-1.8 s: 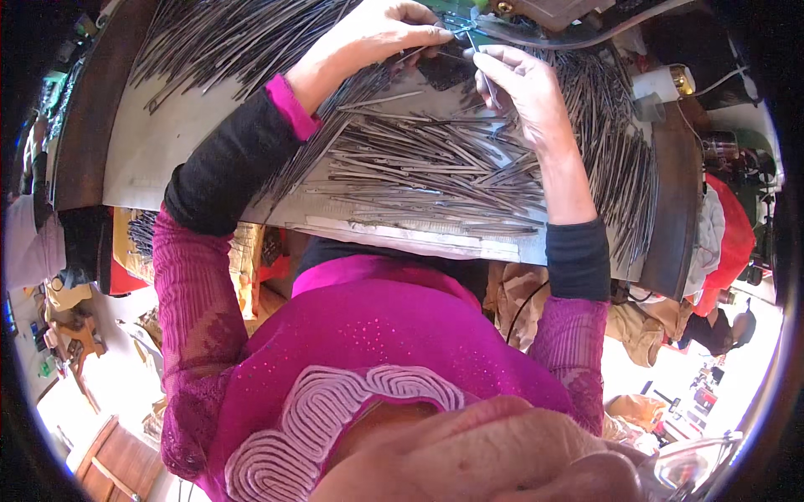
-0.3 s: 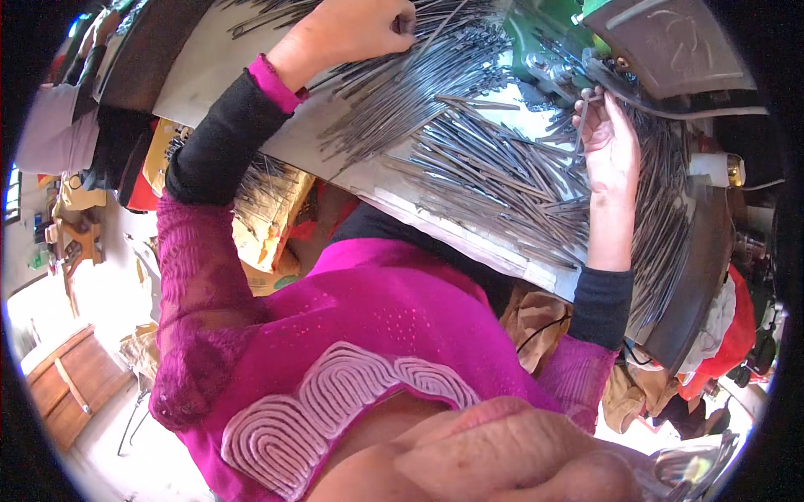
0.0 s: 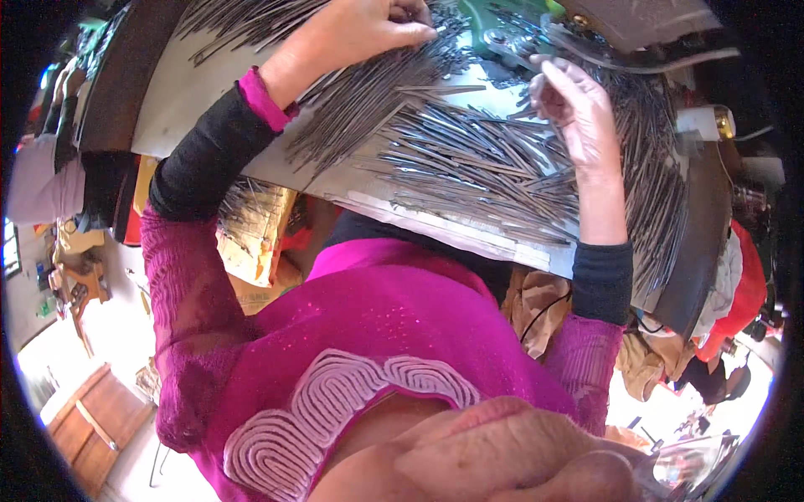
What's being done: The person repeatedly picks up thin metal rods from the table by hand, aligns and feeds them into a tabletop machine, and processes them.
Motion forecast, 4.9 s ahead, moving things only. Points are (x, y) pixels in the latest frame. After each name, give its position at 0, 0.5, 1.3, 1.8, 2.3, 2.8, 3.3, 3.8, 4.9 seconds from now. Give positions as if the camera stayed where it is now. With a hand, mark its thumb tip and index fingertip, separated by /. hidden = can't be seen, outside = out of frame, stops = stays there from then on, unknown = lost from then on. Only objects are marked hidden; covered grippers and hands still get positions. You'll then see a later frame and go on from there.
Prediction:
hinged metal rod assembly: (544, 85) (535, 92) (538, 88) (538, 87) (539, 87) (541, 89) (541, 96) (542, 92) (501, 86)
thin metal rod: hidden hidden (434, 71) (435, 75) (439, 77) (506, 114) (498, 116) (502, 121) hidden
left hand: (437, 26)/(421, 24) (510, 49)/(489, 38) (522, 42)/(502, 42) (522, 36)/(505, 48) (523, 36)/(498, 43) (514, 39)/(505, 32) (517, 45)/(510, 51) (519, 43)/(508, 49) (505, 81)/(498, 77)
right hand: (550, 68)/(533, 64) (535, 73)/(523, 66) (542, 67)/(524, 61) (543, 65)/(525, 61) (543, 65)/(527, 62) (546, 73)/(526, 66) (541, 83)/(527, 73) (545, 82)/(529, 72) (534, 92)/(525, 92)

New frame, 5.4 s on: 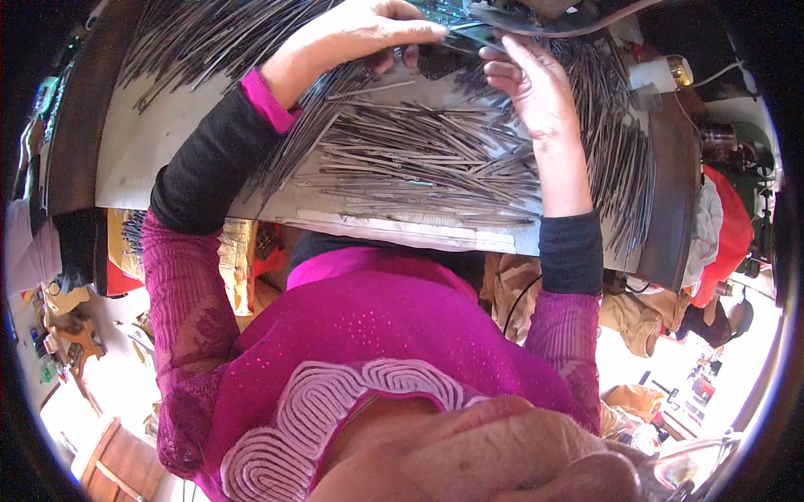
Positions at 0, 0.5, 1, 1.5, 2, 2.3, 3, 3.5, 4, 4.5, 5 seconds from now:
hinged metal rod assembly: (467, 38) (467, 22) (471, 27) (452, 69) (474, 114) (465, 122) (467, 111) (458, 110) (464, 110) (463, 108) (448, 107)
thin metal rod: hidden hidden hidden hidden hidden hidden (354, 86) (363, 84) (362, 85) (379, 124) (382, 122)
left hand: (443, 47)/(428, 50) (429, 8)/(402, 27) (436, 13)/(408, 30) (446, 66)/(431, 74) (402, 46)/(390, 37) (409, 33)/(400, 22) (444, 20)/(440, 31) (452, 18)/(448, 27) (448, 14)/(436, 39) (453, 21)/(442, 45) (452, 21)/(441, 45)
right hand: (511, 44)/(490, 38) (516, 36)/(501, 29) (518, 40)/(500, 30) (463, 83)/(463, 63) (461, 100)/(453, 87) (454, 108)/(450, 85) (461, 82)/(456, 66) (459, 77)/(451, 63) (464, 68)/(456, 65) (464, 58)/(454, 54) (458, 54)/(447, 50)

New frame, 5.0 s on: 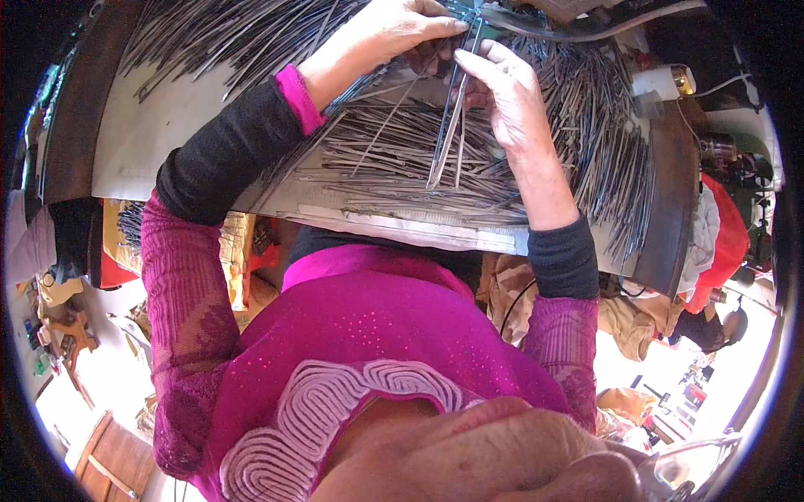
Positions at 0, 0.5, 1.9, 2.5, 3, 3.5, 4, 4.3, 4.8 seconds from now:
hinged metal rod assembly: hidden hidden (475, 74) (478, 62) (485, 61) (489, 57) (486, 62) (490, 65) (476, 64)
left hand: (462, 21)/(449, 45) (469, 22)/(449, 42) (424, 53)/(411, 49) (430, 43)/(409, 51) (436, 36)/(416, 47) (432, 44)/(427, 44) (418, 28)/(404, 19) outside (399, 21)/(397, 5)
right hand: (466, 54)/(455, 50) (480, 52)/(470, 51) (482, 88)/(480, 78) (484, 70)/(478, 63) (488, 60)/(481, 53) (492, 55)/(484, 45) (522, 47)/(507, 43) (525, 46)/(509, 40) (475, 59)/(461, 51)

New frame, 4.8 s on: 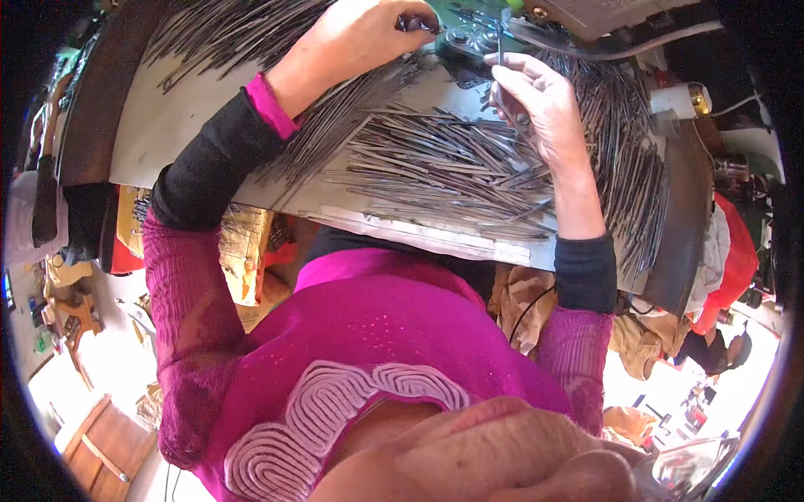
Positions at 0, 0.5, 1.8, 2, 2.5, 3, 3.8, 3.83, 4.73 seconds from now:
hinged metal rod assembly: (501, 78) (505, 84) (512, 88) (513, 90) (513, 95) (507, 94) (494, 94) (490, 91) (497, 73)
thin metal rod: hidden hidden (407, 107) (403, 99) (414, 105) (471, 122) (467, 122) (462, 117) hidden
left hand: (428, 31)/(426, 14) (453, 42)/(444, 23) (475, 40)/(469, 55) (477, 52)/(466, 67) (481, 61)/(480, 54) (475, 42)/(464, 40) (486, 38)/(468, 50) (487, 38)/(470, 49) (483, 80)/(469, 80)
right hand: (500, 73)/(487, 64) (506, 67)/(491, 63) (516, 68)/(494, 59) (517, 78)/(497, 69) (517, 83)/(497, 74) (511, 83)/(492, 74) (495, 93)/(477, 88) (488, 99)/(471, 95) (534, 73)/(513, 65)

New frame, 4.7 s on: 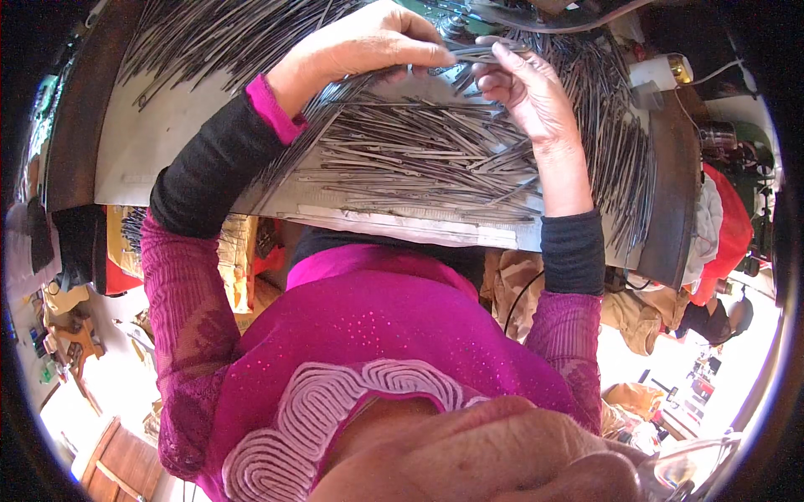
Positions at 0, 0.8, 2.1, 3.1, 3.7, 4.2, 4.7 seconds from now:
hinged metal rod assembly: (465, 55) (467, 22) (453, 70) (465, 121) (463, 114) (462, 108) (465, 107)
thin metal rod: hidden hidden hidden (346, 93) (354, 83) stops
left hand: (450, 63)/(437, 66) (432, 7)/(401, 27) (444, 61)/(425, 75) (436, 34)/(433, 43) (445, 24)/(443, 34) (452, 14)/(445, 25) (451, 15)/(435, 37)
right hand: (503, 52)/(481, 46) (516, 35)/(502, 29) (462, 82)/(459, 64) (457, 107)/(451, 90) (459, 88)/(451, 75) (463, 76)/(453, 66) (464, 63)/(454, 62)

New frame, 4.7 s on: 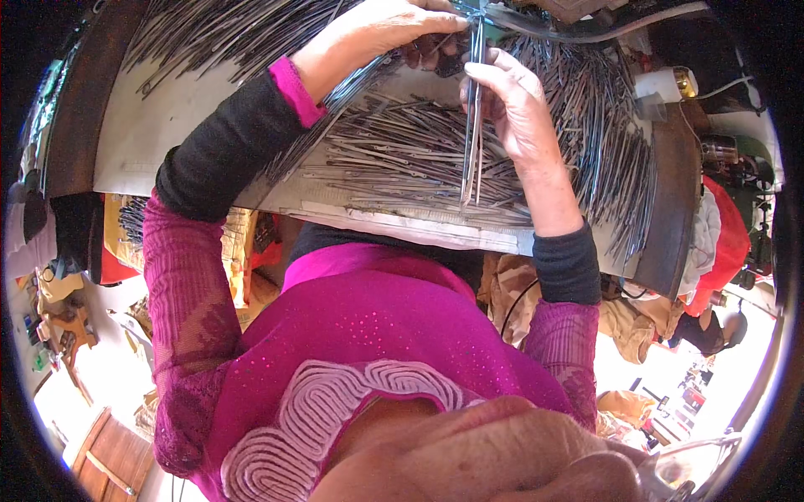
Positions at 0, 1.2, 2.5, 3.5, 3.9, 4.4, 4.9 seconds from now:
hinged metal rod assembly: (474, 110) (456, 110) hidden hidden hidden hidden hidden
hinged metal rod assembly: hidden hidden hidden (473, 69) (467, 61) (505, 72) (479, 65)
right hand: (476, 66)/(465, 64) (472, 54)/(459, 55) (609, 135)/(617, 124) (511, 95)/(511, 85) (486, 87)/(489, 76) (512, 67)/(514, 57) (487, 72)/(477, 70)

